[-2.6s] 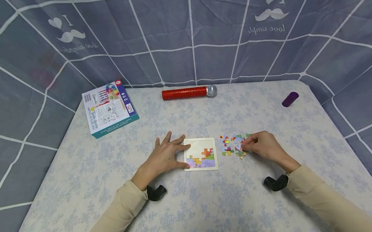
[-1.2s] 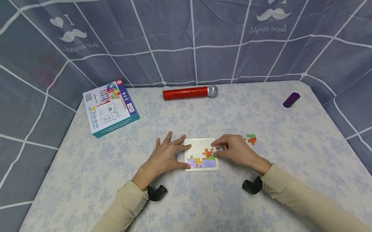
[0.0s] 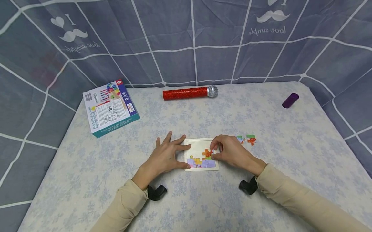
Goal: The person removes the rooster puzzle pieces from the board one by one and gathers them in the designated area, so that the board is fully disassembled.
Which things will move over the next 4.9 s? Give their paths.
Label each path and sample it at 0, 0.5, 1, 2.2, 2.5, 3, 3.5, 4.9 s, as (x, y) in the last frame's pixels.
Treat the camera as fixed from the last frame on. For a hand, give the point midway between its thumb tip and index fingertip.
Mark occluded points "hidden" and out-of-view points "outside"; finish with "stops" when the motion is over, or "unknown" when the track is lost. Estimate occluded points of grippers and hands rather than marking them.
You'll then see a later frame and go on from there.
orange and green puzzle piece: (208, 153) (208, 153) (208, 153) (253, 151) (252, 151) (253, 152) hidden (254, 152)
right hand: (210, 155) (212, 153) (212, 152) (255, 148) (254, 149) (255, 150) (244, 146) (194, 162)

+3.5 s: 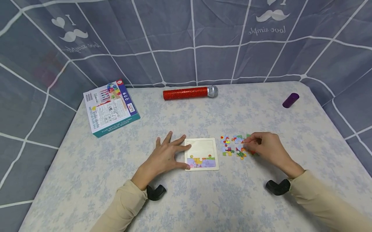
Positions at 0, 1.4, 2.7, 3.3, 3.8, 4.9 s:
lilac and pink puzzle piece: (191, 162) (191, 162) (193, 161) (223, 165) (229, 167) (229, 167)
right hand: (244, 146) (194, 162) (195, 160) (224, 162) (231, 164) (231, 163)

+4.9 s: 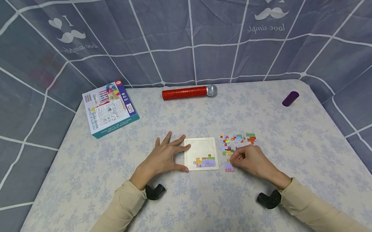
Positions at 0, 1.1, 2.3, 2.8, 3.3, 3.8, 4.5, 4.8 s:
yellow and lilac puzzle piece: (200, 162) (200, 162) (199, 163) (200, 164) (218, 162) (233, 164) (242, 166) (242, 166)
right hand: (231, 163) (204, 161) (204, 163) (204, 163) (221, 161) (236, 161) (244, 163) (244, 164)

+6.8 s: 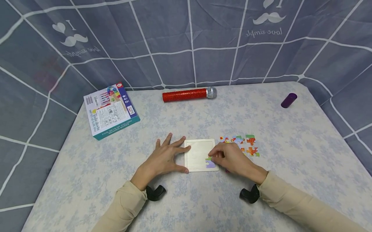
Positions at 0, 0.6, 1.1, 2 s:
lilac puzzle piece with green stripe: (210, 163) (216, 163) (235, 166) (259, 167)
right hand: (209, 158) (215, 158) (234, 161) (257, 161)

